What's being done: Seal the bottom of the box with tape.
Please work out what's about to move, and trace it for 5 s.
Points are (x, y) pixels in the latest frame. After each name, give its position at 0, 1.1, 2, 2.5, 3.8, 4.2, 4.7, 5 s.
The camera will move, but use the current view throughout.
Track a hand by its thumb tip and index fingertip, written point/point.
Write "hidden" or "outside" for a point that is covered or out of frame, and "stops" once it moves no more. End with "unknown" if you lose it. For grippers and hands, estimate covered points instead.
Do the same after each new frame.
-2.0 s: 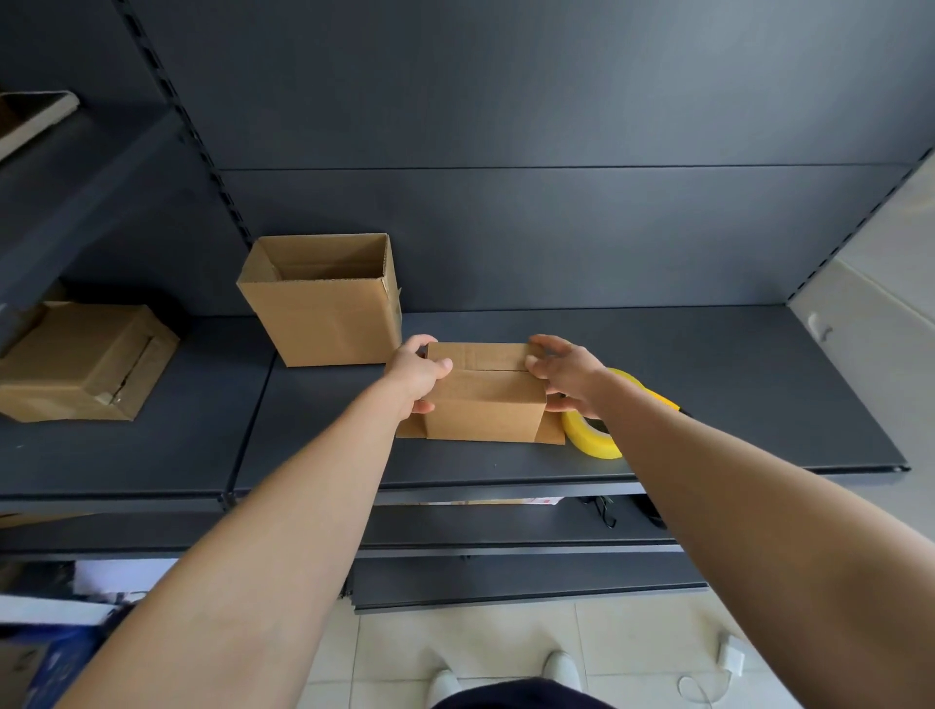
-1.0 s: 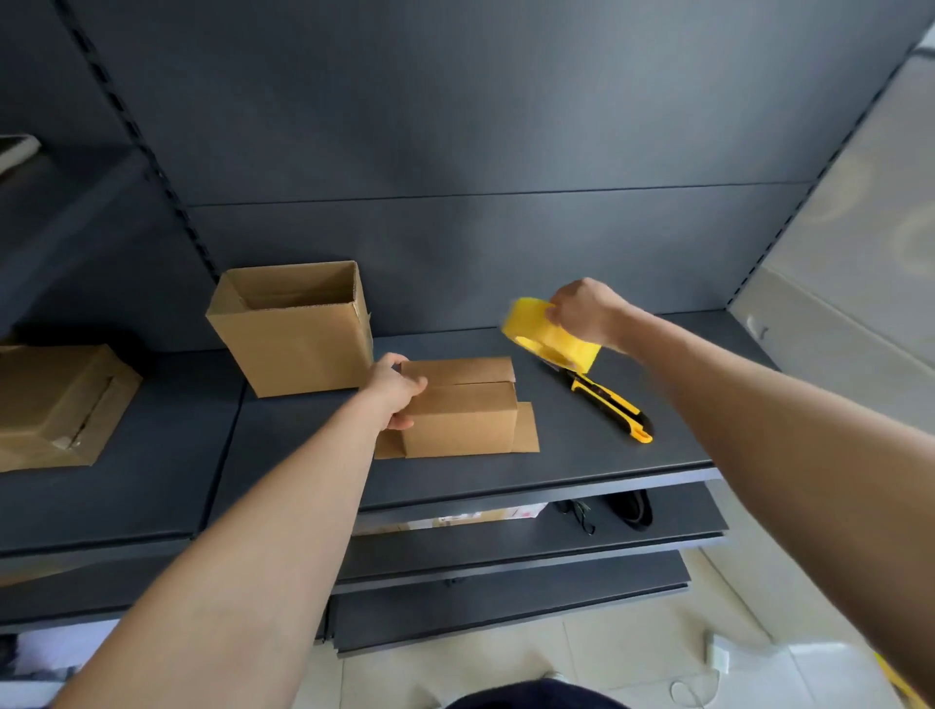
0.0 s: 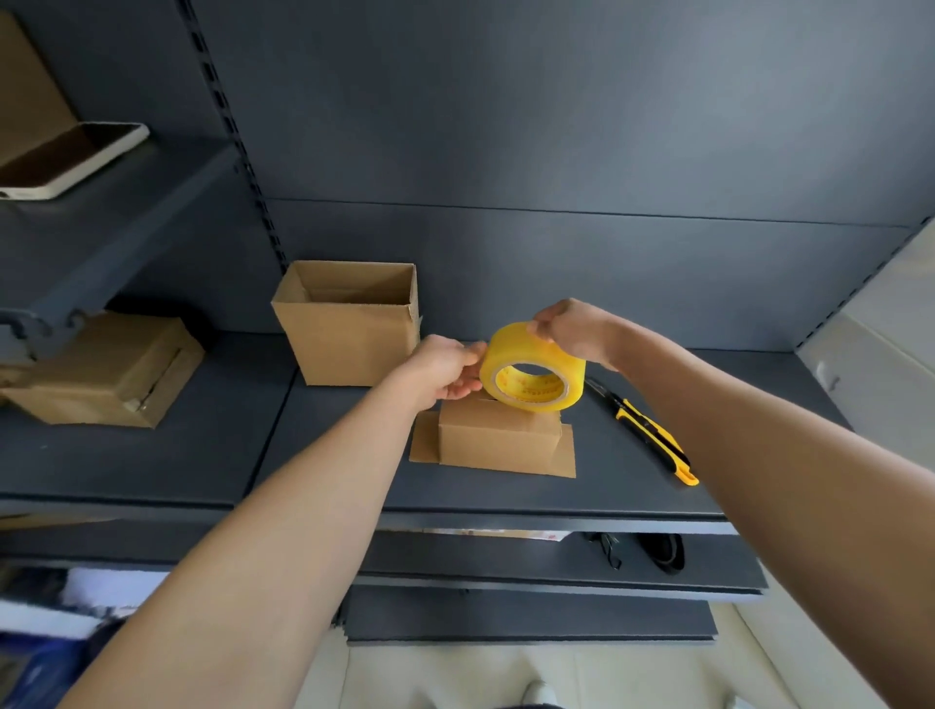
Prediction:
small cardboard box: (500, 430) (500, 430) (500, 430) (500, 430) (511, 428) (515, 425) (518, 425) (523, 425)
yellow tape roll: (532, 368) (522, 358) (538, 369) (531, 367) (543, 377) (580, 384) (625, 401) (638, 422)
left hand: (484, 346)/(485, 363) (468, 363)/(473, 364) (426, 364)/(427, 371) (429, 379)/(429, 393) (471, 370)/(482, 367) stops
right hand: (533, 321)/(536, 330) (481, 314)/(526, 337) (498, 354)/(501, 350) (488, 355)/(490, 352) (490, 348)/(532, 346) (510, 353)/(558, 346) (550, 365)/(583, 353) (567, 392)/(606, 379)

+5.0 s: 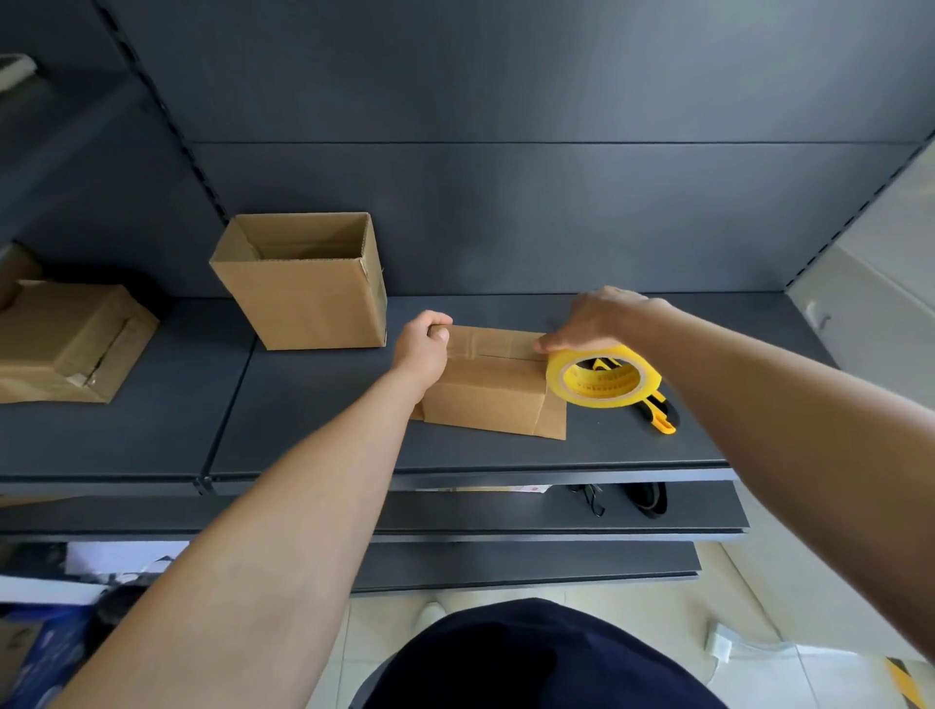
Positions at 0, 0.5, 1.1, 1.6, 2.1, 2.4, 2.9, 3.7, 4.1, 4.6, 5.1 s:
small cardboard box: (486, 382) (492, 380) (495, 383) (497, 381) (499, 381) (501, 382) (503, 380) (518, 347) (521, 342) (516, 309) (516, 309)
yellow tape roll: (603, 373) (604, 379) (615, 376) (612, 388) (599, 398) (600, 398) (599, 397) (577, 408) (577, 432) (542, 416) (544, 404)
yellow and black utility knife: (654, 409) (654, 409) (654, 409) (654, 409) (654, 409) (654, 409) (654, 409) (654, 409) (654, 409) (654, 409) (620, 367)
left hand: (435, 329)/(448, 318) (438, 331)/(449, 319) (438, 329)/(446, 320) (440, 330)/(448, 320) (441, 329)/(432, 341) (483, 336)/(432, 352) (445, 323)/(442, 359) (550, 359)/(503, 315) (534, 351)/(506, 311) (527, 361)/(505, 384) (526, 366)/(514, 364)
right hand: (531, 344)/(576, 329) (535, 349)/(588, 346) (538, 350)/(588, 333) (541, 357)/(594, 354) (539, 359)/(589, 351) (541, 360)/(587, 356) (569, 373)/(586, 381) (562, 389)/(558, 397) (539, 385)/(552, 399) (539, 393)/(524, 396) (627, 387)/(631, 366)

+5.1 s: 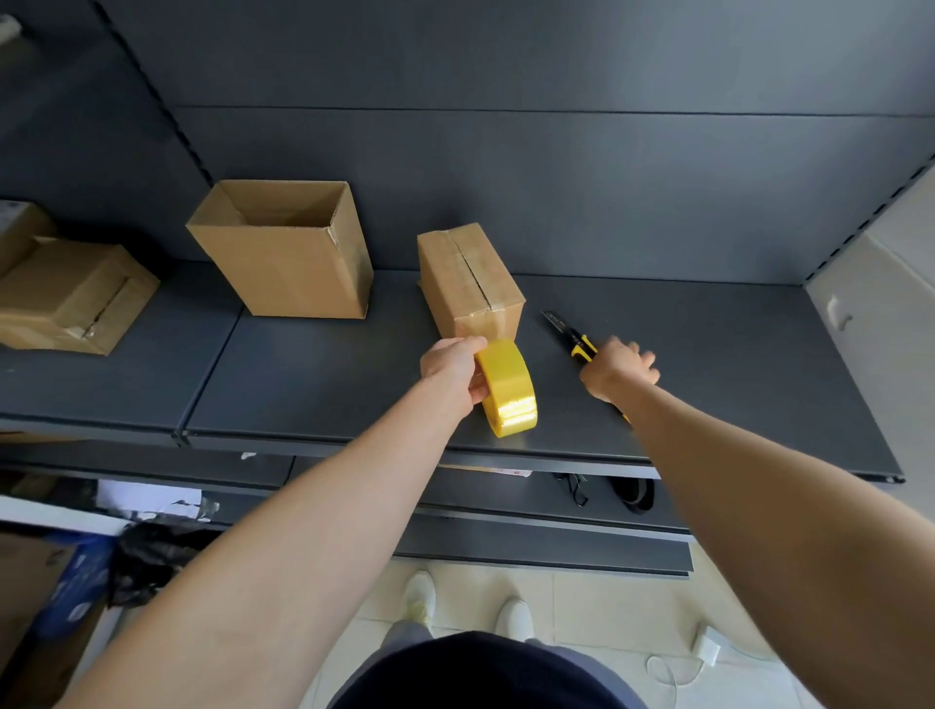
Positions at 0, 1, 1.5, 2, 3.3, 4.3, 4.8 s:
yellow tape roll: (505, 387) (486, 384) (466, 387) (453, 388) (476, 406) (599, 369) (607, 357)
yellow and black utility knife: (590, 355) (553, 343) (537, 339) (530, 339) (595, 374) (722, 382) (722, 382)
left hand: (489, 347)/(479, 345) (491, 332)/(466, 343) (473, 333)/(451, 344) (462, 335)/(443, 346) (493, 358)/(492, 357) (564, 341)/(569, 343) (607, 336)/(613, 331)
right hand: (601, 376)/(611, 356) (579, 360)/(558, 335) (571, 368)/(544, 330) (562, 374)/(535, 327) (607, 406)/(614, 367) (616, 341)/(611, 339) (619, 324)/(617, 324)

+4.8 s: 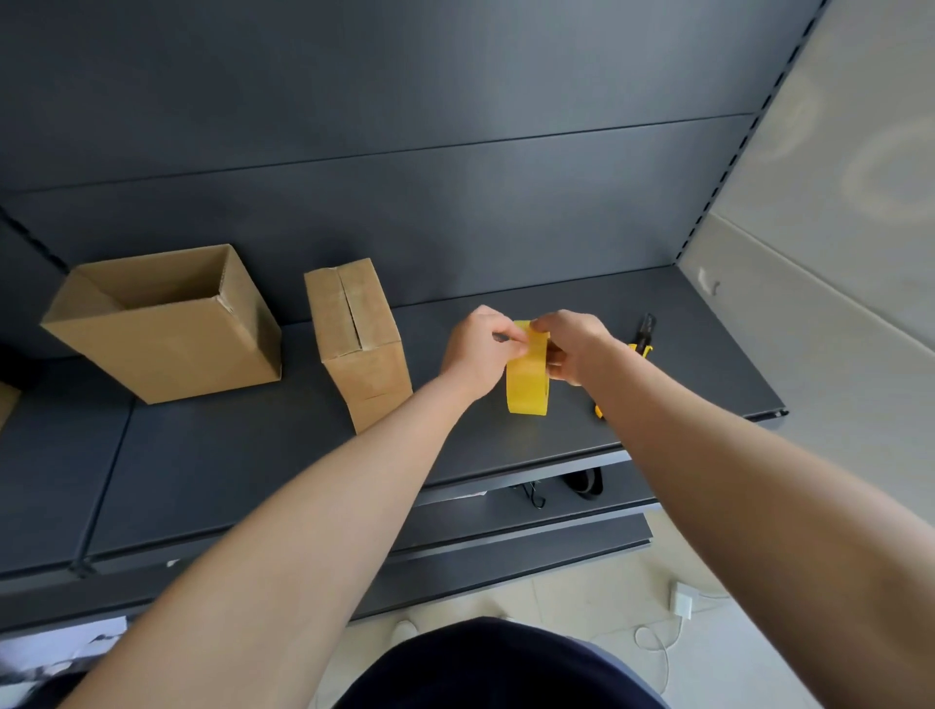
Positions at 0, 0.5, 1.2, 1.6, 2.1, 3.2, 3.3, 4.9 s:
small cardboard box: (358, 339) (358, 339) (358, 339) (344, 338) (353, 354) (370, 357) (373, 353) (176, 391)
left hand: (523, 347)/(528, 340) (514, 349)/(502, 352) (344, 295)/(351, 282) (358, 318)/(309, 287) (357, 328)/(342, 289) (339, 261)/(324, 281) (343, 258)/(311, 279) (83, 436)/(87, 436)
right hand: (531, 333)/(530, 333) (513, 332)/(522, 337) (501, 376)/(517, 341) (434, 319)/(458, 337) (366, 351)/(394, 363) (416, 314)/(433, 363) (431, 326)/(432, 357) (250, 367)/(243, 353)

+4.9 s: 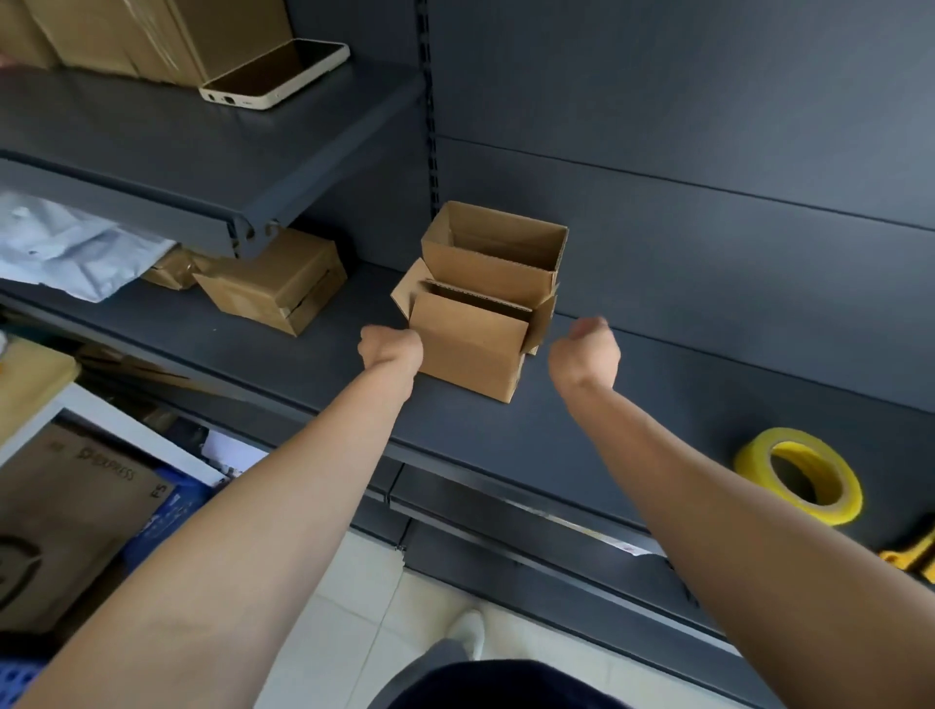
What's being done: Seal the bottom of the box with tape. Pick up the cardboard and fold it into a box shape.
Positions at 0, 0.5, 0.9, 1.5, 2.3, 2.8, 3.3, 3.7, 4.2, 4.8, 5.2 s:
foldable brown cardboard carton: hidden outside outside outside outside outside outside outside (278, 638) (591, 537) (657, 474)
left hand: (402, 339)/(396, 338) (325, 478)/(329, 443) outside outside outside outside outside outside outside (472, 554)/(445, 512) (572, 433)/(540, 418)
right hand: (569, 350)/(561, 333) (410, 455)/(408, 409) outside outside outside outside outside outside outside outside (841, 562)/(862, 612)

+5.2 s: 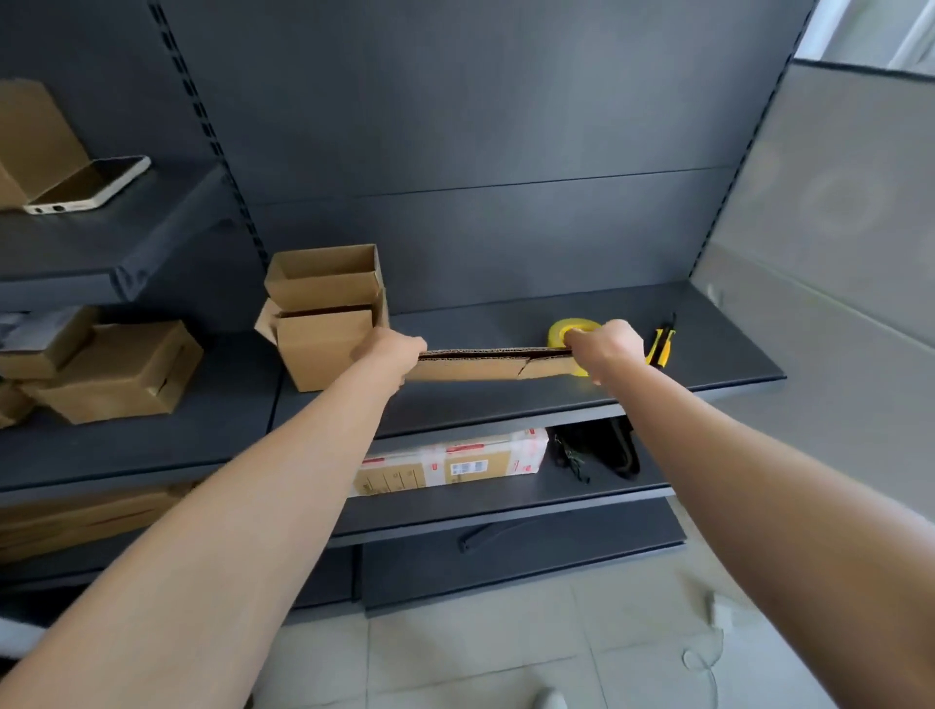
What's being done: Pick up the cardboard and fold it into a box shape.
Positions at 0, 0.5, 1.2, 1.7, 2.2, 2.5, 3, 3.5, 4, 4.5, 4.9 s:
foldable brown cardboard carton: (494, 364) (521, 330) (520, 312) (556, 289) (556, 291) (556, 292) (551, 295) (552, 296) stops
left hand: (421, 344)/(401, 352) (452, 277)/(414, 303) (467, 259)/(436, 278) (522, 256)/(487, 275) (522, 257)/(493, 273) (534, 258)/(500, 278) (507, 252)/(487, 269) (498, 252)/(486, 269) (493, 250)/(485, 268) (492, 251)/(482, 267) (502, 251)/(492, 265)
right hand: (576, 337)/(590, 352) (581, 277)/(595, 306) (568, 250)/(577, 272) (589, 238)/(609, 255) (581, 247)/(605, 257) (579, 251)/(604, 257) (605, 276)/(593, 264) (597, 278)/(575, 261) (595, 282)/(570, 252) (585, 280)/(573, 243) (584, 281)/(584, 242)

